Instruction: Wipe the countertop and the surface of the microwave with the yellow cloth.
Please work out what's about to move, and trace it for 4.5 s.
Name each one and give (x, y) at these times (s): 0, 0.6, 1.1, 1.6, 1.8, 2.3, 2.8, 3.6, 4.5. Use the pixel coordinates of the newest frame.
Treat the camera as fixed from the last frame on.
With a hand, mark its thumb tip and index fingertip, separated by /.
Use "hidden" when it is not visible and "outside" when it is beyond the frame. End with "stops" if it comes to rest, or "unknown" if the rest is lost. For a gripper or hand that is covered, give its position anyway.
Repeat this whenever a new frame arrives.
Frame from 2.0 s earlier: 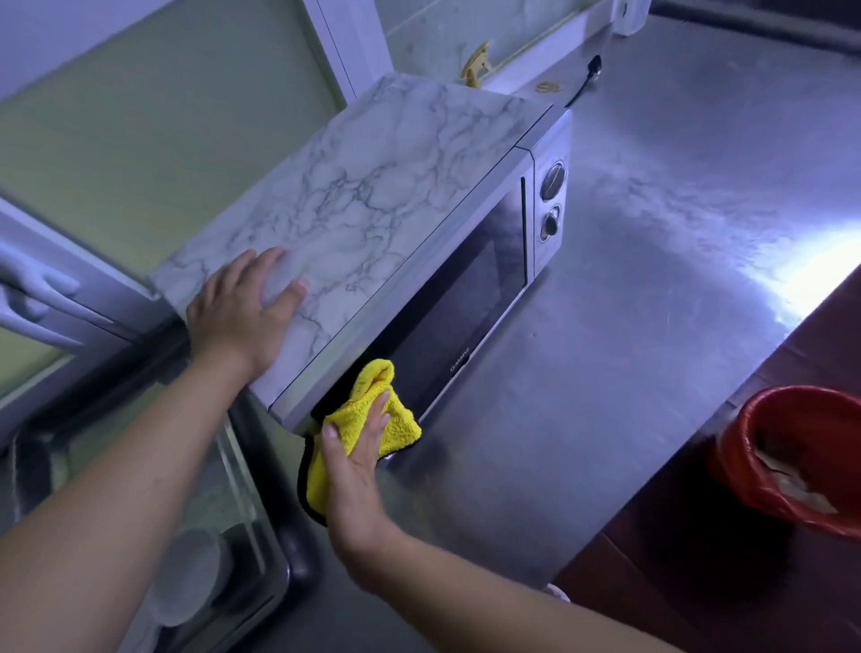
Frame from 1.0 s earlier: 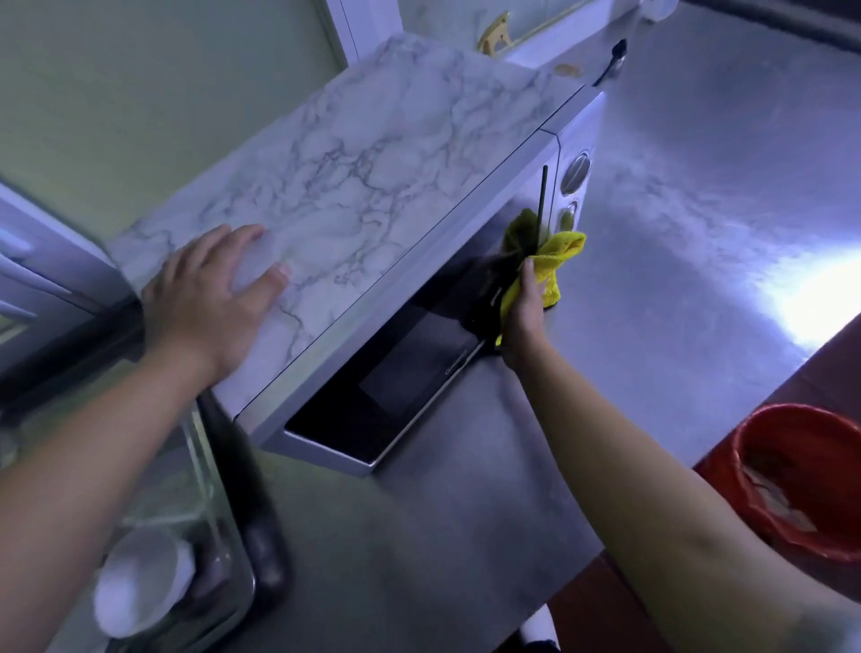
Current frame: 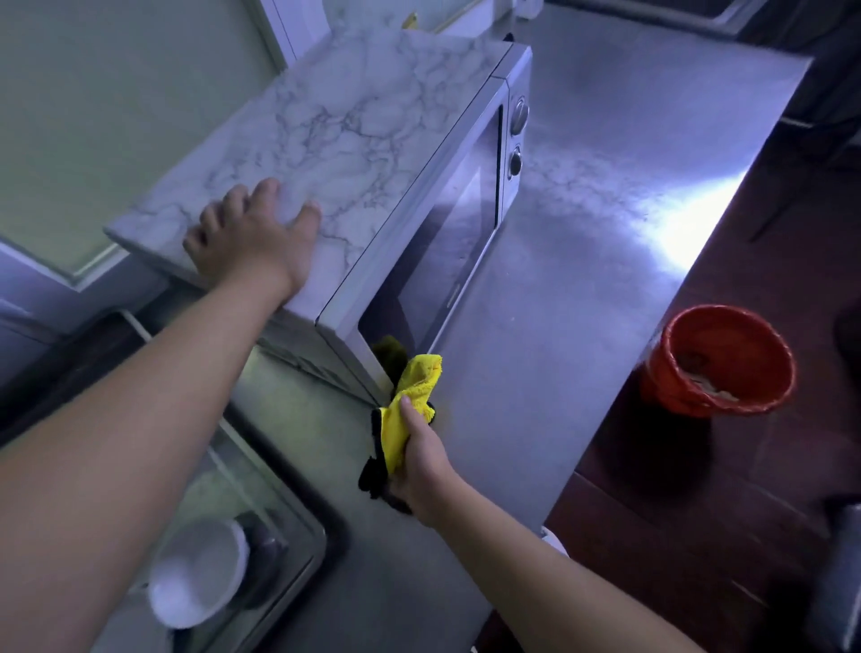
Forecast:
yellow cloth with black trim: (404, 415) (536, 331) (499, 170) (440, 316) (416, 352) (524, 259) (476, 215) (450, 424) (368, 381)
left hand: (309, 203)/(272, 183) (304, 209)/(274, 184) (305, 205)/(272, 186) (301, 204)/(268, 186) (300, 202)/(268, 186) (298, 203)/(264, 187) stops
right hand: (391, 398)/(372, 417) (541, 304)/(513, 313) (463, 190)/(492, 159) (418, 294)/(424, 313) (388, 323)/(406, 343) (537, 229)/(508, 252) (458, 195)/(454, 220) (468, 381)/(439, 404) (340, 396)/(354, 363)

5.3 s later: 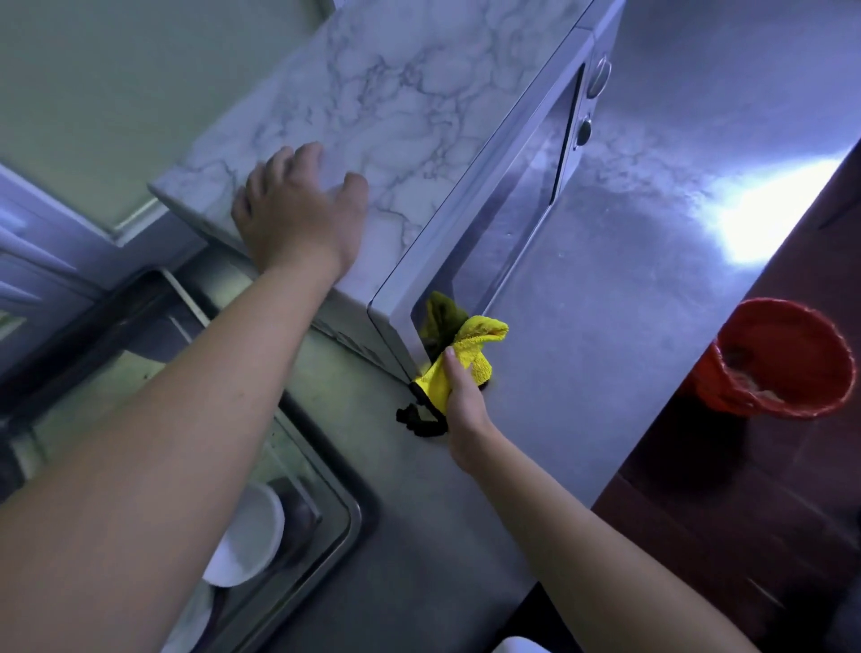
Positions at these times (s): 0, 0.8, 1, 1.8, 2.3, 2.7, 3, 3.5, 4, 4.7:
yellow cloth with black trim: (457, 366) (543, 213) (489, 297) (621, 340) (640, 387) (664, 400) (686, 320) (744, 145) (697, 244) (699, 247)
microwave with marble-patterned top: (410, 155) (410, 155) (410, 155) (404, 166) (387, 148) (377, 145) (378, 143) (376, 141) (376, 141) (379, 130)
left hand: (344, 173)/(317, 148) (350, 169)/(315, 145) (345, 172)/(313, 149) (441, 238)/(386, 184) (354, 211)/(317, 150) (334, 201)/(299, 133) (343, 216)/(302, 159) (555, 324)/(546, 311) (555, 283)/(534, 280) (416, 78)/(390, 166)
right hand: (443, 349)/(449, 346) (539, 189)/(518, 207) (487, 273)/(478, 284) (664, 304)/(622, 316) (678, 353)/(633, 362) (707, 365)/(659, 372) (752, 277)/(695, 290) (771, 131)/(745, 135) (694, 259)/(674, 237) outside

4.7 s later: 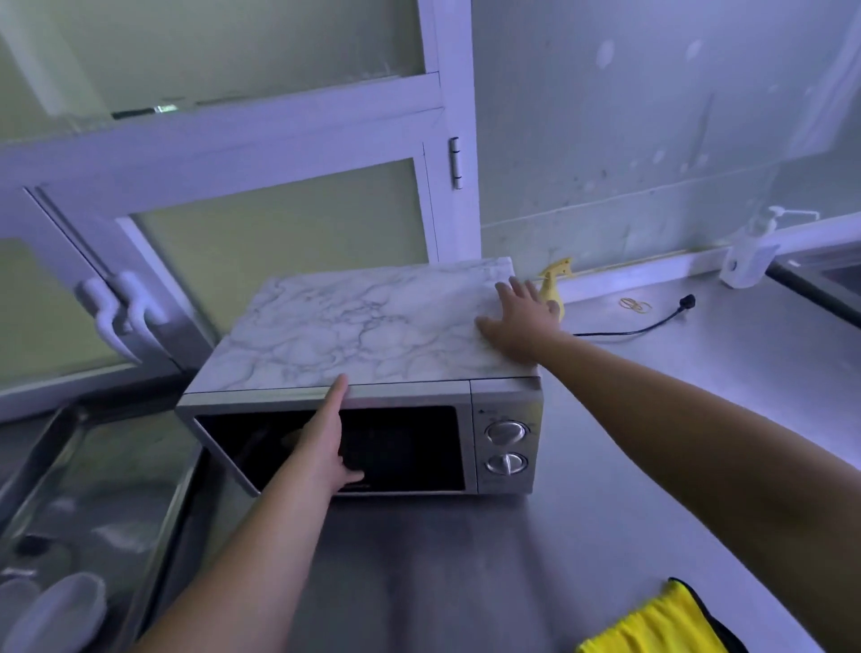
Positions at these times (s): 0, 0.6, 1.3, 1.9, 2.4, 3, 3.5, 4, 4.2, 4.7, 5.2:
yellow cloth with black trim: (662, 627) (662, 627) (662, 627) (662, 627) (662, 627) (662, 627) (662, 627) (662, 627) (662, 627) (662, 627) outside
microwave with marble-patterned top: (370, 370) (376, 379) (400, 392) (453, 439) (473, 460) (456, 455) (445, 498) (398, 431) (385, 411) stops
left hand: (353, 371)/(340, 407) (352, 378)/(347, 394) (323, 379)/(329, 390) (309, 494)/(297, 458) (293, 519)/(319, 527) (302, 532)/(331, 528) outside (244, 548)/(202, 521) (232, 507)/(197, 481) (254, 535)/(189, 488) outside
right hand: (481, 316)/(500, 284) (466, 263)/(490, 261) (527, 312)/(563, 307) (569, 478)/(640, 494) (542, 545)/(612, 548) (589, 583)/(621, 514) (636, 553)/(639, 518) (536, 454)/(574, 415) (511, 435)/(541, 399) (546, 509)/(590, 457) outside

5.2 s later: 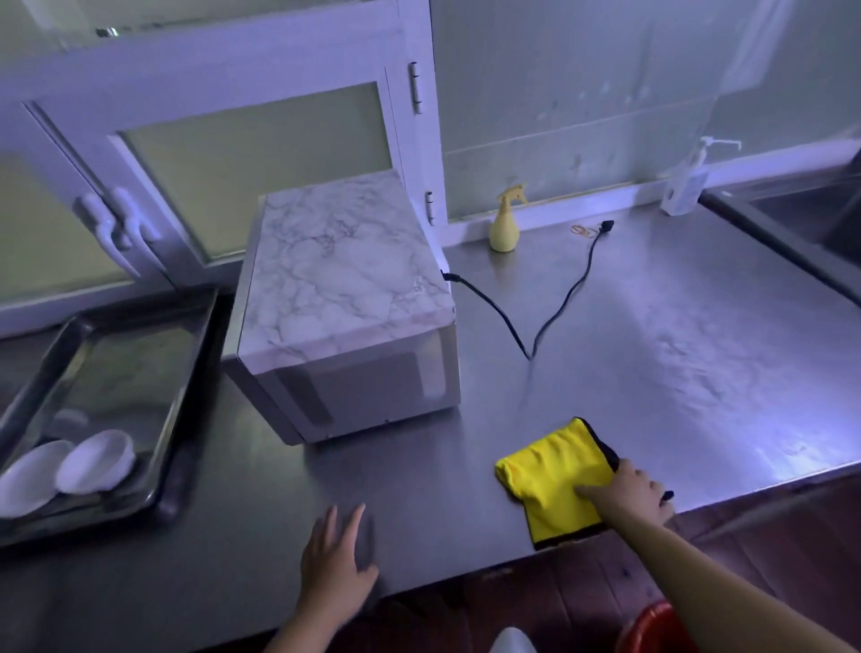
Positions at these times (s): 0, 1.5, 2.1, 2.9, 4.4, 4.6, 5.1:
yellow cloth with black trim: (558, 481) (414, 460) (306, 589) (332, 422) (423, 321) (448, 345) (414, 415)
left hand: (375, 557)/(358, 495) (403, 457)/(418, 385) (264, 564)/(318, 506) (305, 449)/(330, 418) (340, 290)/(348, 268) stops
right hand: (575, 487)/(616, 473) (447, 405)/(386, 431) (282, 587)/(296, 561) (406, 466)/(390, 473) (418, 308)/(446, 285) (453, 340)/(475, 323) (450, 403)/(457, 399)

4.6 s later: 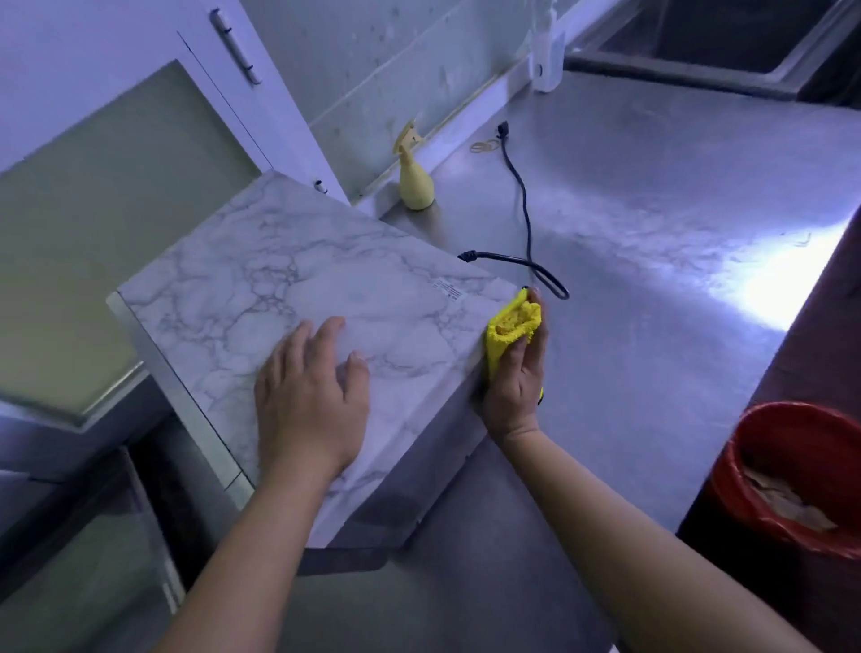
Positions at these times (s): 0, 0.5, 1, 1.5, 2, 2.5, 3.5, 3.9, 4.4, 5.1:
yellow cloth with black trim: (511, 337) (486, 431) (489, 535) (573, 379) (506, 341) (507, 311) (318, 579) (358, 587) (404, 609) (476, 456)
right hand: (523, 329)/(534, 294) (524, 394)/(517, 384) (498, 460)/(470, 491) (631, 315)/(589, 303) (501, 321)/(554, 289) (501, 319)/(533, 280) (303, 592)/(351, 546) (375, 561)/(403, 524) (432, 556)/(408, 559) (496, 426)/(493, 409)

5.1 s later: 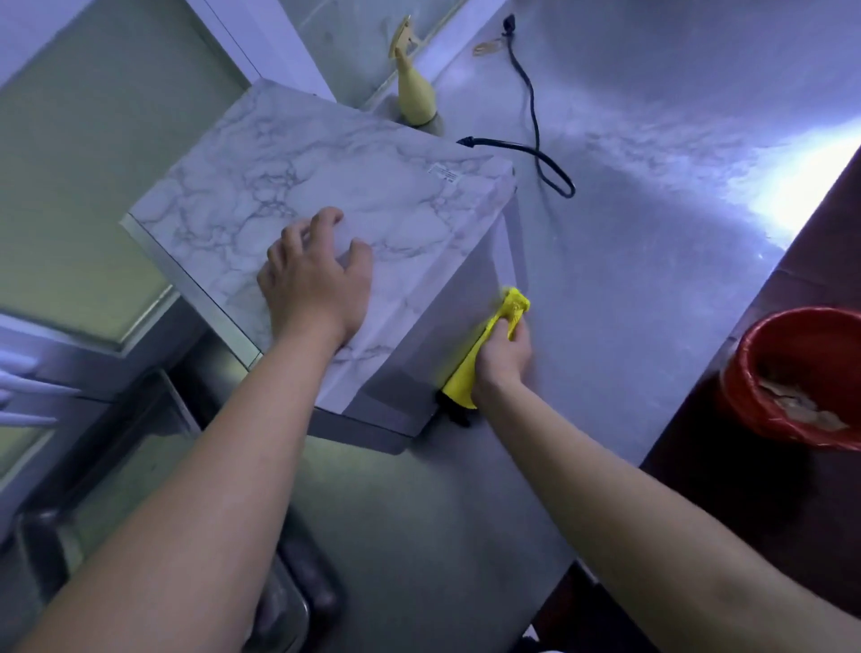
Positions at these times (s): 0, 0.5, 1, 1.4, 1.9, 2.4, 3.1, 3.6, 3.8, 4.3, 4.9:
yellow cloth with black trim: (482, 353) (459, 465) (586, 237) (494, 290) (414, 514) (506, 212) (354, 556) (529, 282) (507, 309) (381, 499) (437, 335)
right hand: (500, 323)/(498, 309) (475, 415)/(458, 413) (572, 239)/(563, 216) (471, 319)/(492, 276) (420, 469)/(404, 460) (494, 230)/(492, 214) (363, 526)/(339, 516) (522, 269)/(516, 260) (496, 305)/(495, 298) (394, 470)/(384, 469) (428, 333)/(418, 348)

